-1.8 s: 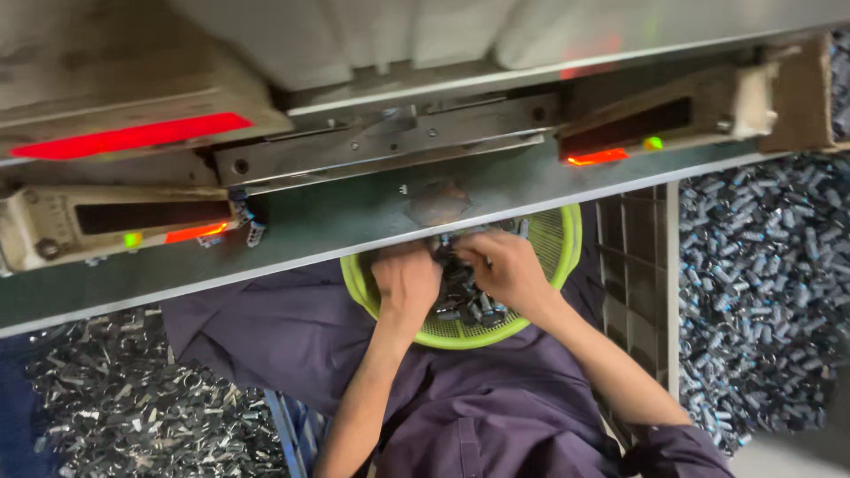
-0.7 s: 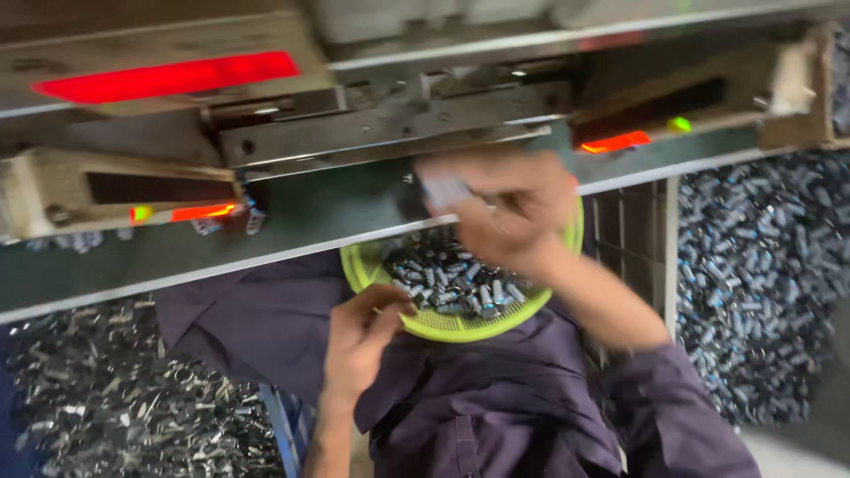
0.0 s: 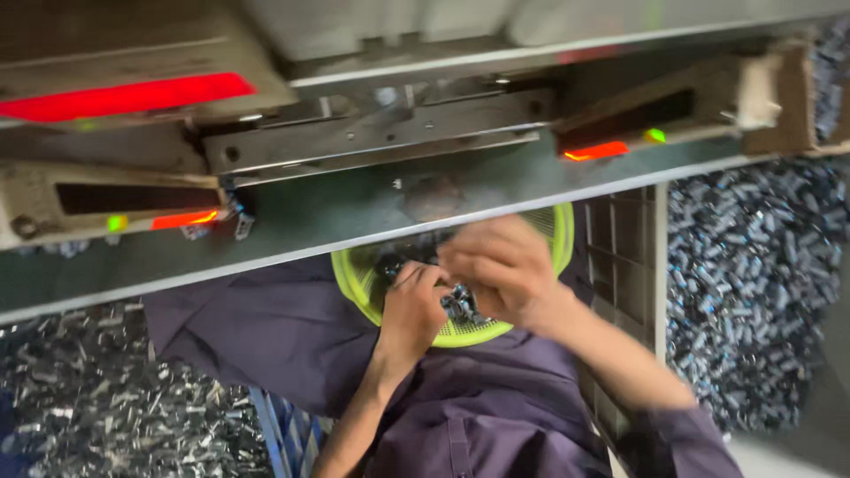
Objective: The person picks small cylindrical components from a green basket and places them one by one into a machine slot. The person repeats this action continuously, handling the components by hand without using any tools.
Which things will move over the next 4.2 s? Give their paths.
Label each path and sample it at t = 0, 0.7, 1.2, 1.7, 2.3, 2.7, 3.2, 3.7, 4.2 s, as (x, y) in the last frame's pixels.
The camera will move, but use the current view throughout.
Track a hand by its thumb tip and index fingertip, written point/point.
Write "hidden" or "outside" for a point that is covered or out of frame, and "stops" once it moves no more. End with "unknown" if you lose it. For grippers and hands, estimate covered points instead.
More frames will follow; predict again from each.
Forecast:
grey cylindrical component with blue end: hidden (462, 305) (475, 228) (393, 82) hidden hidden hidden hidden hidden
grey cylindrical component with blue end: hidden hidden hidden hidden (426, 292) (431, 283) (477, 194) (418, 76) (419, 85)
thin metal clip: hidden (437, 309) (392, 286) hidden hidden hidden hidden hidden hidden
thin metal clip: hidden hidden hidden hidden (390, 301) (401, 308) (389, 312) (378, 315) hidden
left hand: (445, 288)/(446, 281) (445, 311)/(440, 298) (383, 297)/(376, 286) (341, 315)/(369, 322) (398, 306)/(387, 287) (398, 311)/(390, 312) (388, 328)/(388, 328) (372, 323)/(362, 314) (396, 310)/(382, 298)
right hand: (452, 265)/(448, 257) (469, 300)/(481, 294) (468, 224)/(495, 211) (443, 107)/(415, 103) (431, 291)/(421, 282) (434, 287)/(440, 259) (462, 195)/(490, 169) (450, 98)/(431, 81) (429, 295)/(440, 279)

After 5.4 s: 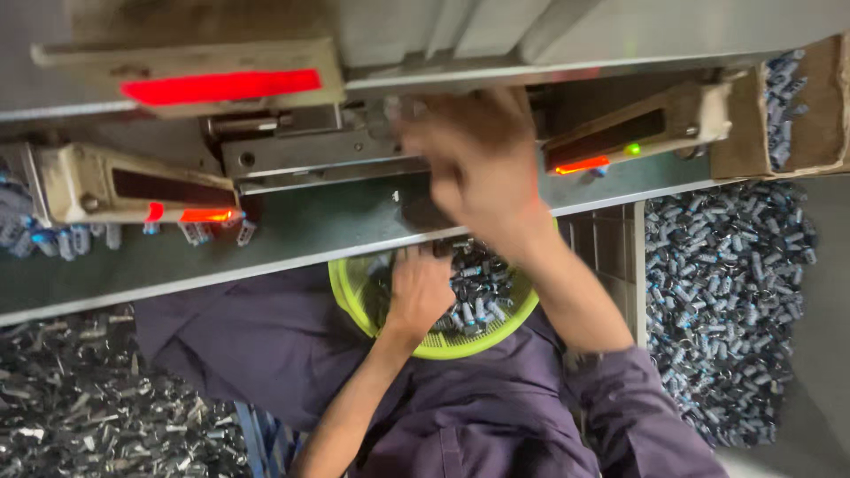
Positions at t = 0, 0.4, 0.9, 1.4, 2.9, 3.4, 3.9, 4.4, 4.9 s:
grey cylindrical component with blue end: hidden hidden (440, 305) (464, 232) hidden hidden hidden hidden hidden
grey cylindrical component with blue end: hidden hidden hidden hidden (428, 294) (402, 219) (367, 121) hidden hidden
grey cylindrical component with blue end: hidden hidden hidden hidden hidden hidden hidden (423, 309) (436, 212)
left hand: (443, 273)/(443, 252) (406, 285)/(408, 281) (421, 307)/(420, 294) (373, 319)/(383, 315) (264, 428)/(276, 413) (412, 294)/(410, 287) (421, 292)/(433, 277) (416, 316)/(412, 304) (368, 359)/(373, 339)
right hand: (449, 159)/(431, 149) (435, 292)/(433, 259) (449, 303)/(445, 290) (462, 235)/(488, 224) (424, 292)/(442, 273) (413, 139)/(397, 125) (440, 287)/(436, 269) (432, 308)/(451, 298) (432, 215)/(431, 209)

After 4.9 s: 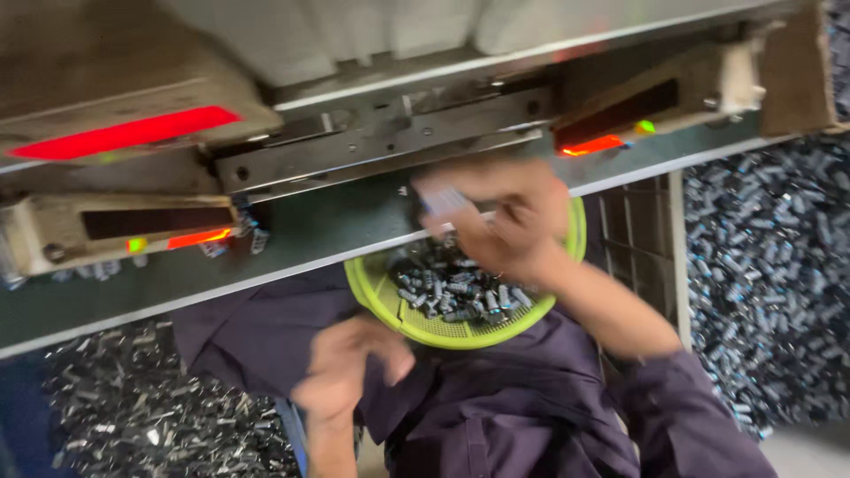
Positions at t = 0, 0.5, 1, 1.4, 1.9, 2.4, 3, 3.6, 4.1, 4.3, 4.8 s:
grey cylindrical component with blue end: hidden hidden (471, 307) (459, 299) (477, 226) (386, 98) hidden hidden hidden hidden hidden
grey cylindrical component with blue end: hidden hidden hidden hidden hidden hidden (442, 300) (458, 206) (380, 104) (382, 105) hidden
left hand: (387, 355)/(391, 334) (492, 265)/(486, 255) (468, 323)/(475, 318) (452, 314)/(440, 303) (417, 310)/(407, 305) (359, 334)/(394, 337) (428, 310)/(420, 302) (397, 340)/(408, 334) (461, 291)/(463, 286) (496, 281)/(495, 269) (480, 291)/(475, 284)
right hand: (439, 206)/(435, 201) (435, 149)/(389, 117) (481, 300)/(464, 291) (471, 295)/(482, 280) (472, 231)/(497, 216) (423, 112)/(406, 109) (455, 301)/(461, 285) (453, 201)/(453, 191) (432, 121)/(396, 105) (498, 234)/(482, 223) (503, 285)/(504, 275)

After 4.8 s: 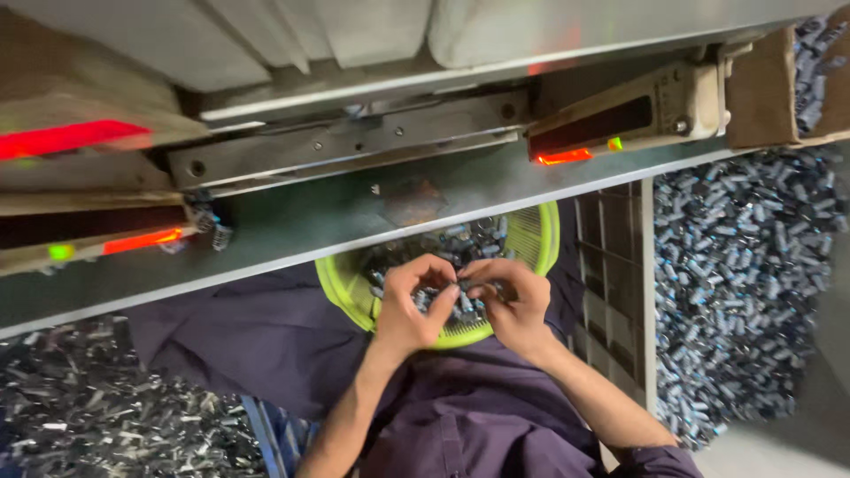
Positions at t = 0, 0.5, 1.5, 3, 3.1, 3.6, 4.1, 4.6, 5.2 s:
grey cylindrical component with blue end: (467, 284) (457, 263) (398, 307) hidden hidden hidden hidden hidden hidden
grey cylindrical component with blue end: hidden hidden hidden hidden hidden hidden hidden (401, 314) (415, 346)
thin metal clip: (448, 284) (407, 309) (374, 325) hidden hidden hidden hidden hidden hidden
left hand: (454, 291)/(450, 283) (394, 311)/(395, 303) (367, 336)/(358, 318) outside outside outside (319, 345)/(315, 331) (40, 312)/outside outside
right hand: (477, 285)/(478, 275) (454, 264)/(475, 243) (393, 311)/(385, 296) (447, 305)/(446, 290) (445, 308)/(440, 294) (442, 310)/(435, 302) (358, 341)/(347, 319) (397, 320)/(384, 324) (407, 344)/(397, 357)

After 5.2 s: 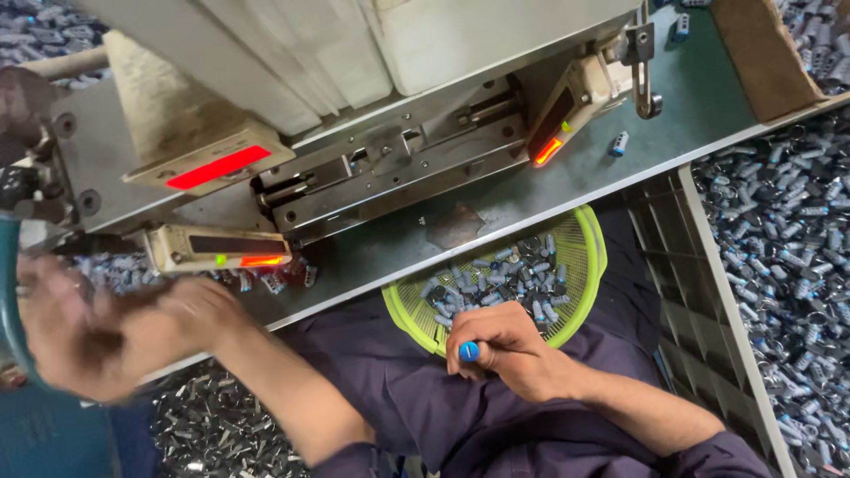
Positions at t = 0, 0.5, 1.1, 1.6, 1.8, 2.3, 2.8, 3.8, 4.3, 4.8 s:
grey cylindrical component with blue end: (470, 352) (476, 374) (471, 364) (469, 368) (466, 372) (468, 369) (470, 373) (478, 226) hidden hidden
small translucent bottle: hidden (458, 405) (459, 390) (451, 395) (445, 395) (444, 389) hidden hidden hidden hidden
left hand: (84, 292)/(65, 303) (458, 408)/(436, 425) (470, 403)/(453, 407) (466, 409)/(448, 401) (446, 432)/(431, 411) (448, 421)/(430, 404) (282, 377)/(291, 383) (107, 244)/(13, 194) unknown
right hand: (462, 350)/(456, 364) (469, 369)/(462, 356) (466, 368)/(459, 353) (466, 366)/(458, 352) (471, 367)/(458, 353) (468, 371)/(464, 358) (484, 359)/(463, 349) (472, 230)/(479, 218) (457, 250)/(447, 248) (580, 255)/(583, 221)

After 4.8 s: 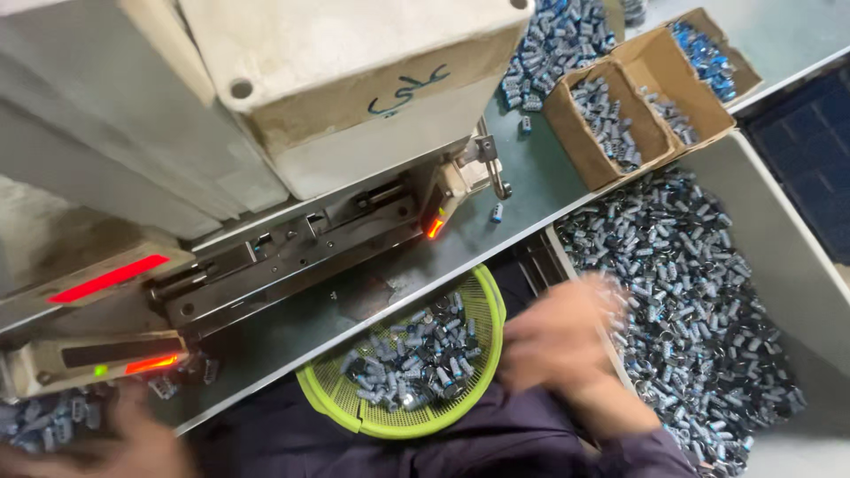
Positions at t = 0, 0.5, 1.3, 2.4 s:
left hand: (49, 389)/(31, 392) (343, 409)/(339, 404) (361, 397)/(356, 393) outside
right hand: (477, 310)/(474, 280) (440, 371)/(435, 363) (427, 343)/(418, 331) (434, 358)/(439, 329)

